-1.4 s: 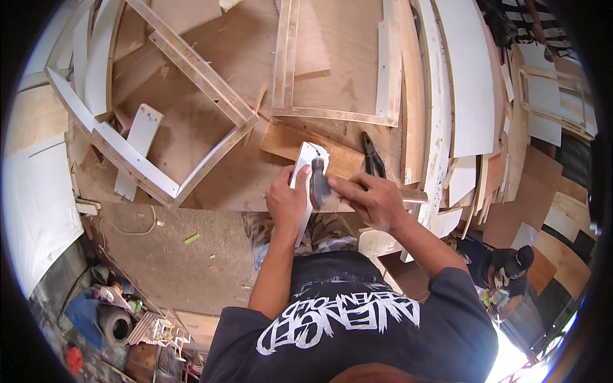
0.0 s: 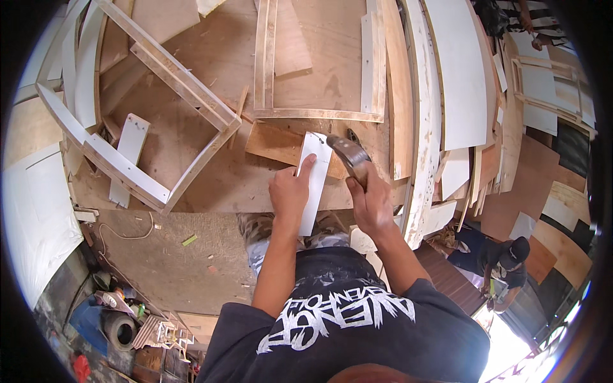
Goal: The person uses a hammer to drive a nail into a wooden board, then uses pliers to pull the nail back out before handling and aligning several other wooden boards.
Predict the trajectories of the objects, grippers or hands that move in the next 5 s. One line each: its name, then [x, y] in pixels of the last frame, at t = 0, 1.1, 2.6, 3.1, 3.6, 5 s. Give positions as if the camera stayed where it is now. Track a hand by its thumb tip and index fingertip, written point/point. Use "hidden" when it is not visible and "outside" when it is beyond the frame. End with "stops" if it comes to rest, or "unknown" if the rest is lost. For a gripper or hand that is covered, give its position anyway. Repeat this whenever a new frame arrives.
white-faced short wooden board: [311, 182] [312, 180] [313, 179] [289, 197] [259, 218] [297, 178]
wooden-handled hammer: [364, 178] [357, 178] [367, 178] [386, 169] [383, 177] [383, 177]
left hand: [313, 157]/[299, 185] [310, 157]/[304, 170] [313, 153]/[298, 182] [291, 173]/[276, 194] [261, 190]/[247, 210] [298, 163]/[275, 170]
right hand: [349, 175]/[356, 163] [339, 191]/[328, 168] [353, 176]/[360, 163] [378, 165]/[390, 144] [365, 161]/[381, 145] [333, 152]/[335, 144]

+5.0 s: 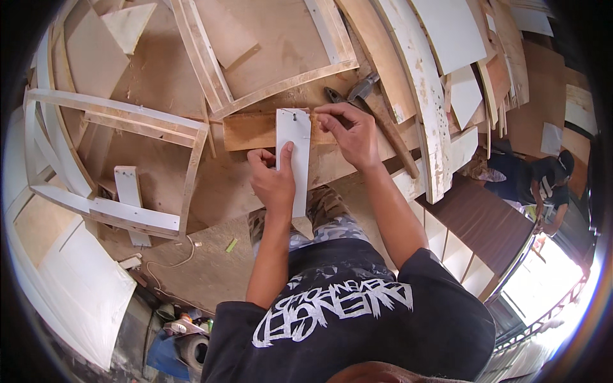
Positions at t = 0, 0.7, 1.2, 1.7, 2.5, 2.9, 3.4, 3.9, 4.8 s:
wooden-handled hammer: [385, 124] [385, 124] [385, 124] [385, 124] [385, 124] [387, 121] [367, 135] [363, 135] [358, 140]
right hand: [318, 121]/[317, 112] [316, 104]/[316, 96] [318, 104]/[320, 99] [316, 101]/[320, 96] [317, 110]/[319, 99] [375, 114]/[381, 96] [351, 121]/[350, 119] [341, 121]/[346, 118] [337, 131]/[343, 121]

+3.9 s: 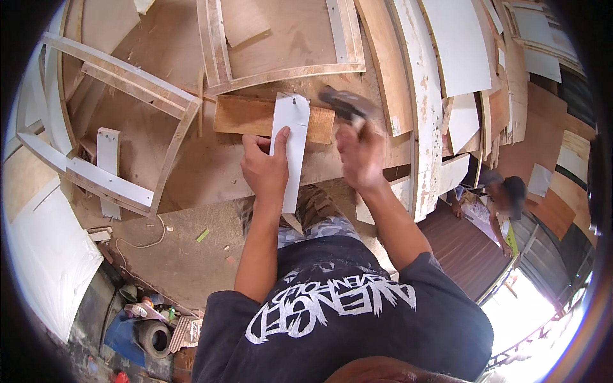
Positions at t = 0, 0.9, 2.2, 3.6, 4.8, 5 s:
white-faced short wooden board: [290, 150] [289, 152] [240, 208] [251, 174] [221, 181] [201, 183]
wooden-handled hammer: [356, 140] [350, 143] [378, 140] stops
brown wooden block: [272, 119] [272, 119] [270, 136] [266, 139] stops
left hand: [286, 129]/[266, 147] [286, 130]/[266, 147] [230, 194]/[220, 208] [244, 159]/[230, 172] [201, 167]/[205, 156] [172, 166]/[185, 149]
right hand: [337, 120]/[341, 120] [331, 131]/[338, 122] [300, 155]/[299, 114] [240, 93]/[243, 86] [332, 108]/[327, 98] [354, 122]/[349, 110]

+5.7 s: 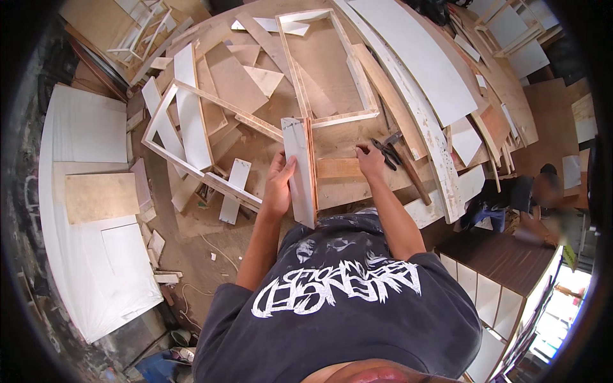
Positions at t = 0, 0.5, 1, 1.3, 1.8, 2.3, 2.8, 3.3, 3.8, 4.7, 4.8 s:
white-faced short wooden board: [301, 170] [298, 162] [323, 135] [327, 145] [310, 159] [301, 187] [294, 196] [312, 198] [324, 195] [326, 166] [324, 168]
black pliers: [385, 153] [385, 153] [380, 153] [379, 156] [383, 159] [332, 191] [332, 194] [352, 199] [367, 199] [374, 178] [368, 180]
left hand: [291, 153]/[294, 148] [286, 146]/[320, 145] [334, 134]/[313, 119] [337, 140]/[319, 122] [310, 153]/[322, 137] [288, 194]/[312, 162] [278, 201]/[307, 169] [299, 192]/[322, 173] [308, 192]/[328, 172] [320, 167]/[338, 152] [319, 174]/[335, 155]
right hand: [358, 148]/[360, 146] [356, 154]/[356, 148] [373, 160]/[375, 150] [379, 160]/[377, 148] [371, 168]/[375, 157] [340, 200]/[335, 196] [330, 210]/[324, 193] [349, 237]/[344, 219] [368, 230]/[368, 215] [379, 222]/[370, 209] [371, 211]/[369, 195]

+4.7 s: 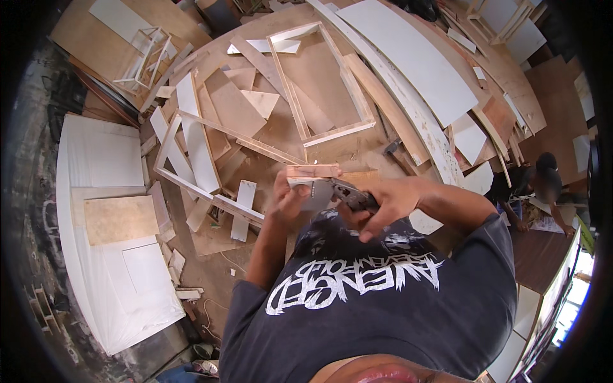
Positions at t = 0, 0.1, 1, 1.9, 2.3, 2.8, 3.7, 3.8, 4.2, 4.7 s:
white-faced short wooden board: [313, 187] [311, 189] [290, 231] [305, 217] [323, 207] [355, 188] [314, 190] [315, 190] [311, 198] [254, 203]
black pliers: [353, 196] [348, 199] [323, 249] [347, 233] [364, 223] [396, 188] [369, 195] [367, 196] [352, 195] [384, 201]
left hand: [305, 189]/[326, 171] [304, 195]/[323, 174] [274, 240]/[304, 220] [293, 227]/[321, 195] [316, 210]/[339, 182] [356, 193]/[364, 174] [333, 214]/[321, 163] [335, 220]/[321, 161] [333, 221]/[315, 169] [268, 227]/[271, 184]
right hand: [366, 237]/[355, 225] [359, 226]/[355, 211] [330, 274]/[335, 259] [351, 259]/[353, 245] [375, 266]/[377, 244] [401, 217]/[400, 200] [371, 211]/[366, 225] [367, 211]/[366, 225] [356, 218]/[364, 224] [386, 206]/[400, 216]

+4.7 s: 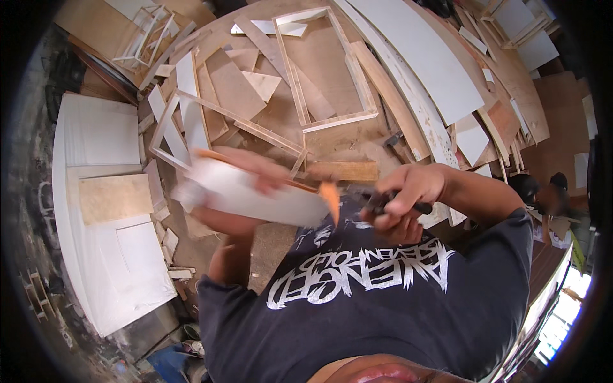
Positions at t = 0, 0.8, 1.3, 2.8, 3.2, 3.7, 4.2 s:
white-faced short wooden board: [251, 191] [298, 165] [306, 166] [339, 170] [344, 176] [370, 157] [357, 161]
black pliers: [385, 201] [368, 154] [356, 150] [364, 147] stops
left hand: [264, 217]/[269, 173] [282, 172]/[313, 134] [291, 172]/[312, 139] [338, 176]/[344, 161] [317, 154]/[343, 151] [357, 172]/[359, 176] [349, 162]/[343, 156]
right hand: [387, 208]/[399, 217] [368, 164]/[372, 157] [366, 157]/[363, 148] [352, 165]/[340, 169] [350, 211]/[367, 184] [368, 187]/[379, 168] [378, 166]/[368, 172]

